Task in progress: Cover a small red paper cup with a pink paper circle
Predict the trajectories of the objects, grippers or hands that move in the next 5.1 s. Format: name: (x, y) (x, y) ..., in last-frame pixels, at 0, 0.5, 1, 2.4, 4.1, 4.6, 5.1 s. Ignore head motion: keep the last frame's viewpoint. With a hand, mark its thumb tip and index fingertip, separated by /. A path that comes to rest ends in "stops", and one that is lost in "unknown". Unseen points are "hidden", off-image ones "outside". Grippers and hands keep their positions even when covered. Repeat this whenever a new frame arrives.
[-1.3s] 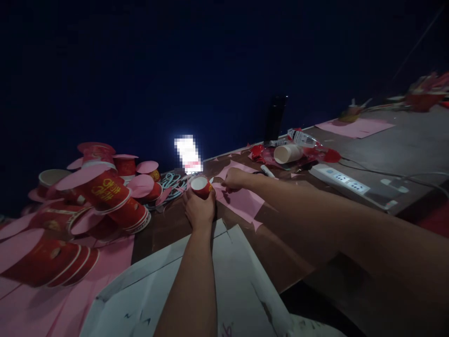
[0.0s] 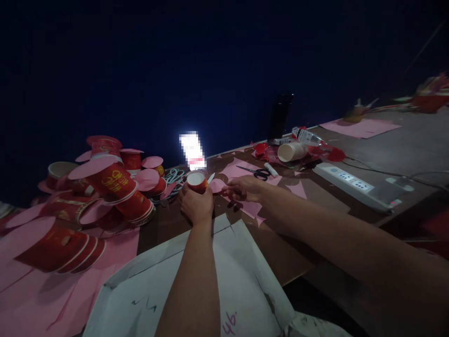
small red paper cup: (197, 183) (195, 183) (196, 183) (221, 184) hidden hidden (224, 193)
pink paper circle: (217, 186) (218, 186) (215, 188) (230, 165) (221, 183) stops
left hand: (207, 186)/(189, 183) (205, 187)/(186, 186) (206, 186)/(186, 186) (223, 180)/(207, 175) unknown
right hand: (229, 184)/(227, 185) (224, 177)/(224, 170) (221, 198)/(203, 178) (236, 170)/(224, 157) (225, 191)/(213, 176) (222, 191)/(212, 177) (229, 166)/(229, 172)

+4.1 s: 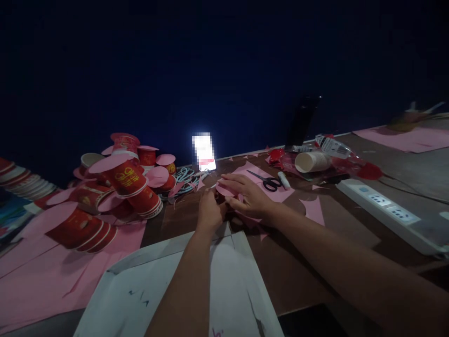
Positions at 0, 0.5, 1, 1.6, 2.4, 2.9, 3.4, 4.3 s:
right hand: (229, 199)/(217, 182) (225, 199)/(217, 182) (237, 172)/(237, 179) (233, 180)/(235, 185) (234, 181)/(236, 184) (234, 183)/(237, 185) (234, 183)/(225, 178) (236, 184)/(224, 180)

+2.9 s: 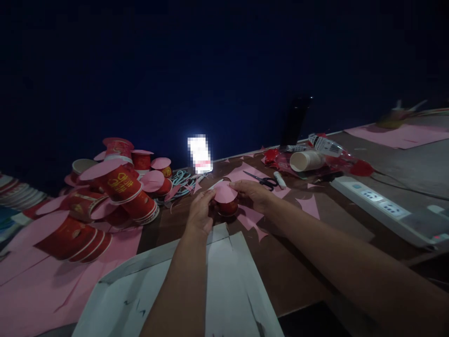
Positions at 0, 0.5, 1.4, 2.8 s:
left hand: (219, 188)/(215, 190) (218, 189)/(215, 181) (215, 190)/(220, 183) (221, 193)/(221, 182)
right hand: (230, 184)/(233, 187) (231, 185)/(221, 179) (233, 186)/(220, 182) (232, 187)/(221, 178)

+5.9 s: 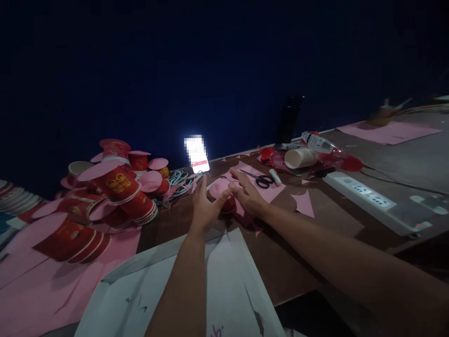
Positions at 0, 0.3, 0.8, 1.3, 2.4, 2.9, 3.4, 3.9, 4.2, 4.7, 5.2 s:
right hand: (230, 185)/(228, 169) (230, 185)/(224, 173) (228, 185)/(221, 177) (228, 185)/(221, 178) (228, 184)/(222, 179) (228, 185)/(222, 179) (228, 185)/(222, 179) (229, 185)/(222, 179) (229, 186)/(223, 179) (229, 186)/(223, 178) (242, 176)/(237, 158)

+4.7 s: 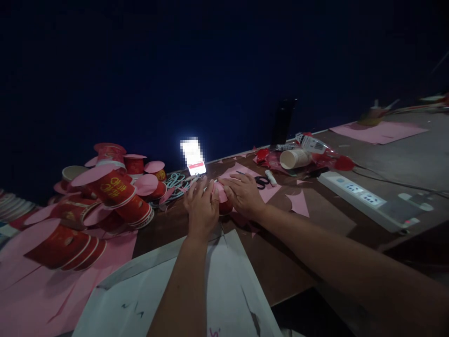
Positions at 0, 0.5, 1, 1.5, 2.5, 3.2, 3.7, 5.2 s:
left hand: (216, 191)/(215, 181) (200, 189)/(195, 173) (216, 191)/(212, 178) (216, 192)/(212, 180) (220, 192)/(216, 180) (215, 191)/(211, 178) (215, 191)/(217, 182) (203, 187)/(203, 175)
right hand: (225, 188)/(219, 180) (237, 178)/(232, 160) (223, 190)/(218, 178) (222, 191)/(218, 179) (225, 188)/(219, 178) (226, 184)/(220, 174) (222, 184)/(216, 180) (234, 174)/(227, 163)

